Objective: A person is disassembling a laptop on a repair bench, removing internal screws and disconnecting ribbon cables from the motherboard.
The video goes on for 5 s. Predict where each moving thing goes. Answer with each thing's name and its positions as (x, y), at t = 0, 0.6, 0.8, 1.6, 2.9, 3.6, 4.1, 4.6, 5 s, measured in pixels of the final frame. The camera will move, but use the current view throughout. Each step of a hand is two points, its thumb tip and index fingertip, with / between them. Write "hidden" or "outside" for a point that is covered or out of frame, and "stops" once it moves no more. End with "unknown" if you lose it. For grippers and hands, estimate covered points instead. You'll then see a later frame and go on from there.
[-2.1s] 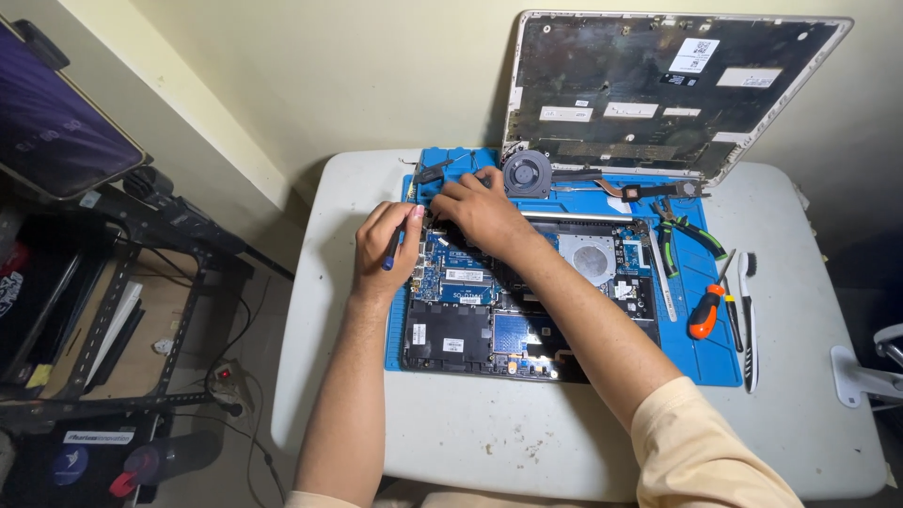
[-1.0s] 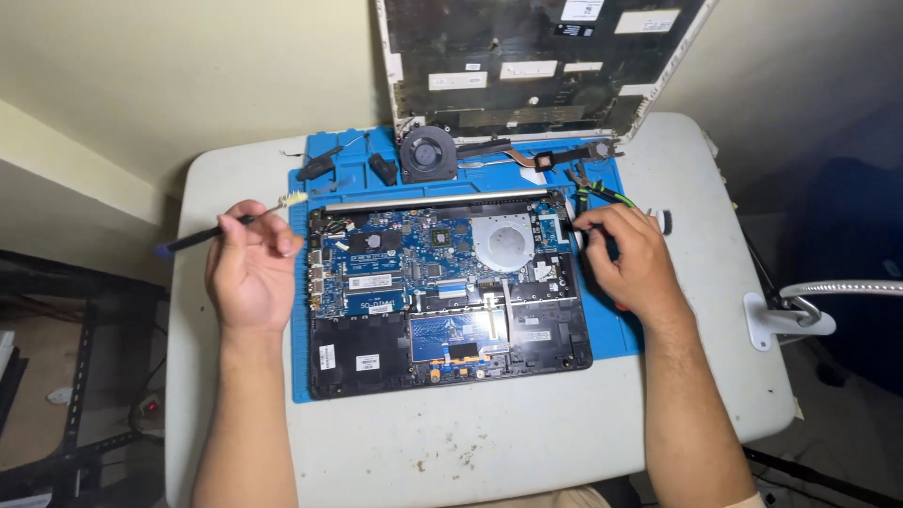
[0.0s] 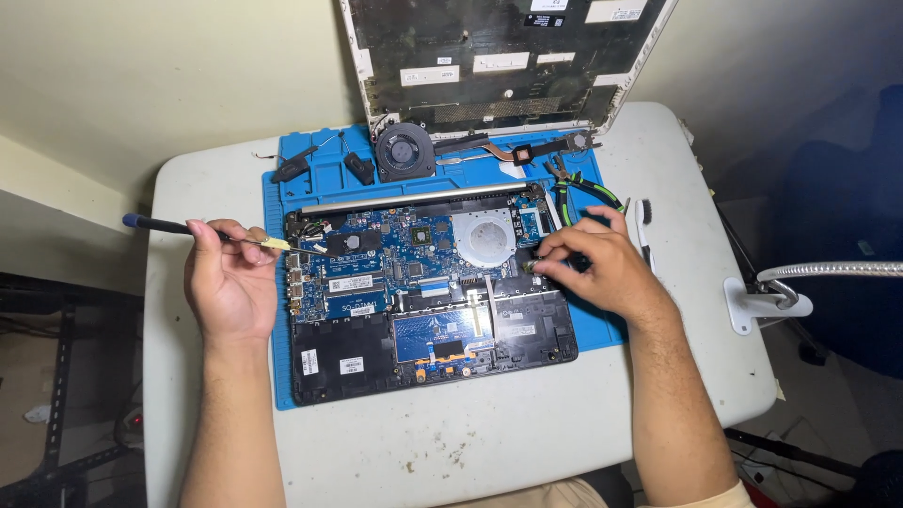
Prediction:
black precision screwdriver with blue cap: (220, 236) (218, 234) (215, 231) (226, 231) (217, 233) (218, 235) (219, 234) (249, 260) (330, 339)
small wireless card with white label: (533, 265) (550, 186) (513, 162) (476, 171) stops
left hand: (188, 222)/(239, 235) (186, 220)/(236, 230) (187, 219)/(238, 228) (201, 217)/(251, 225) (208, 225)/(241, 226) (205, 225)/(240, 232) (203, 224)/(240, 230) (264, 242)/(296, 252) (347, 336)/(344, 329)
right hand: (536, 274)/(541, 255) (566, 188)/(564, 175) (524, 161)/(524, 147) (480, 176)/(474, 166) (497, 268)/(499, 260) (487, 284)/(479, 281) (491, 313)/(493, 312) (485, 296)/(498, 293) (451, 349)/(458, 323)

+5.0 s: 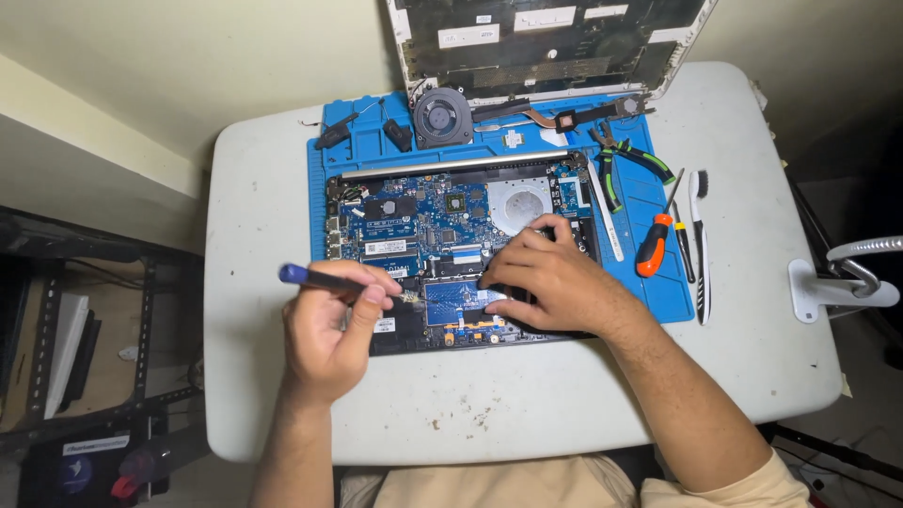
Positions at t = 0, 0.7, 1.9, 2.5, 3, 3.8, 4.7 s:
black precision screwdriver with blue cap: (360, 289) (390, 334) (423, 331) (445, 324) (431, 337) (433, 330) (442, 327)
left hand: (375, 287)/(373, 281) (396, 333)/(410, 335) (461, 313)/(426, 331) (435, 340)/(460, 308) (450, 351)/(461, 310) (434, 348)/(456, 305) (458, 354)/(442, 321)

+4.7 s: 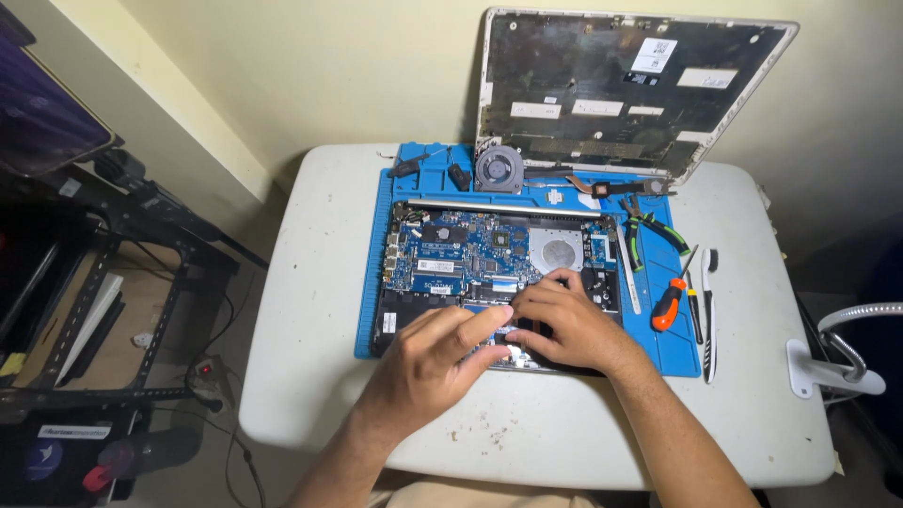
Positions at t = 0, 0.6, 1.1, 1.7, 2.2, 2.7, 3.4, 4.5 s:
black precision screwdriver with blue cap: (498, 325) (495, 324) (456, 324) (407, 299) (419, 302) (448, 305) stops
left hand: (503, 355)/(505, 314) (502, 355)/(504, 309) (466, 338)/(439, 302) (403, 299)/(339, 278) (414, 304)/(352, 288) (454, 311)/(400, 292) (440, 302)/(382, 285) (444, 303)/(389, 287)
right hand: (507, 339)/(511, 322) (506, 341)/(511, 324) (505, 375)/(497, 331) (509, 319)/(511, 308) (517, 312)/(519, 305) (508, 317)/(516, 304) (508, 316)/(506, 305) (511, 318)/(505, 306)

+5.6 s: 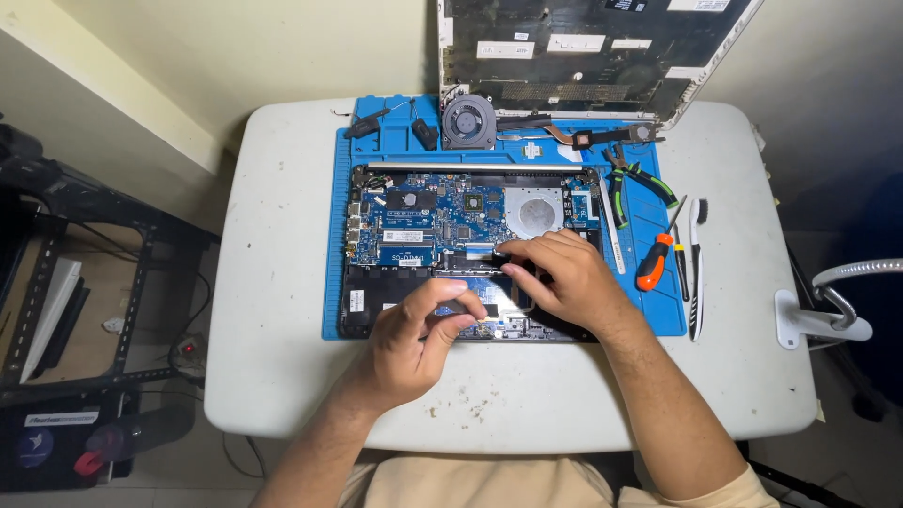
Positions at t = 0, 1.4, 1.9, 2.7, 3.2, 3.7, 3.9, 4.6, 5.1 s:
black precision screwdriver with blue cap: (464, 303) (524, 306) (530, 302) (528, 307) (528, 318) (373, 264) (386, 267) (416, 265) (426, 272)
left hand: (467, 320)/(467, 284) (522, 325)/(538, 293) (526, 314)/(552, 284) (533, 325)/(541, 290) (532, 328)/(538, 307) (349, 251)/(295, 235) (348, 254)/(300, 242) (391, 258)/(332, 239) (410, 272)/(347, 247)
right hand: (503, 263)/(499, 246) (502, 269)/(496, 247) (502, 270)/(496, 247) (500, 273)/(494, 248) (501, 273)/(495, 247) (514, 265)/(507, 245) (497, 294)/(504, 270) (504, 269)/(503, 269) (488, 280)/(490, 276)

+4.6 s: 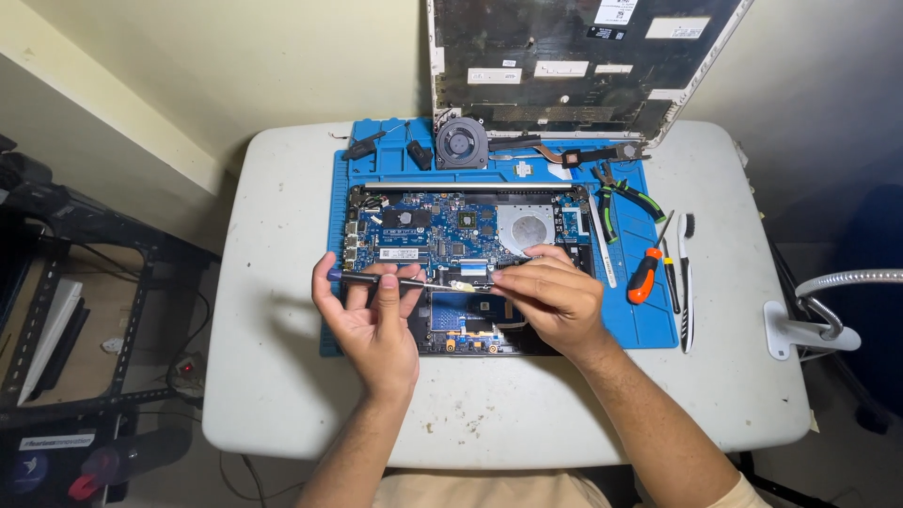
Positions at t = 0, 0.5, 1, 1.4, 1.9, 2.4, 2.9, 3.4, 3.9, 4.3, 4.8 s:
black precision screwdriver with blue cap: (409, 282) (419, 289) (420, 288) (362, 259) (305, 221) (325, 229) (328, 231) (332, 231) stops
blue touchpad button board with ribbon cable: (473, 343) (473, 343) (473, 343) (473, 343) (473, 343) (473, 343) (473, 343) (473, 343) (473, 343) (412, 322) (419, 322)
left hand: (385, 276)/(328, 258) (403, 289)/(342, 266) (405, 288)/(346, 266) (326, 250)/(271, 239) (277, 214)/(257, 199) (287, 214)/(263, 196) (291, 215)/(268, 197) (292, 216)/(270, 196) stops
right hand: (494, 285)/(493, 285) (478, 296)/(481, 292) (476, 297)/(481, 289) (491, 284)/(503, 272) (483, 323)/(489, 302) (458, 316)/(462, 310) (466, 320)/(466, 316) (468, 311)/(467, 307) (454, 316)/(454, 307) (455, 334)/(455, 327) (461, 330)/(462, 321)

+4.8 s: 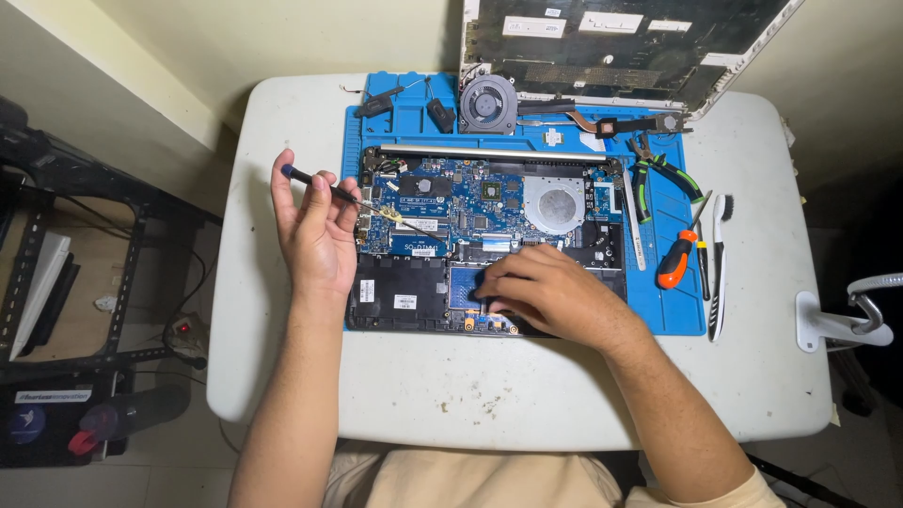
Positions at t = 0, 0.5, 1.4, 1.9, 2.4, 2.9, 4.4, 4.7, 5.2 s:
black precision screwdriver with blue cap: (351, 198) (352, 198) (352, 198) (356, 201) (357, 206) (359, 206) (326, 192) (329, 187) (347, 191)
blue touchpad button board with ribbon cable: (490, 323) (491, 324) (496, 292) (571, 173) (558, 129) (563, 131) stops
left hand: (313, 178)/(286, 155) (313, 178)/(287, 154) (314, 179)/(288, 155) (319, 180)/(293, 156) (322, 185)/(295, 160) (324, 184)/(300, 158) (291, 180)/(267, 161) (308, 179)/(277, 158) (323, 180)/(279, 158)
right hand: (487, 311)/(487, 302) (518, 320)/(522, 308) (524, 313)/(525, 303) (602, 186)/(594, 168) (588, 136)/(581, 126) (594, 128)/(584, 131) (586, 251)/(593, 207) (574, 246)/(583, 215) (509, 243)/(505, 238)

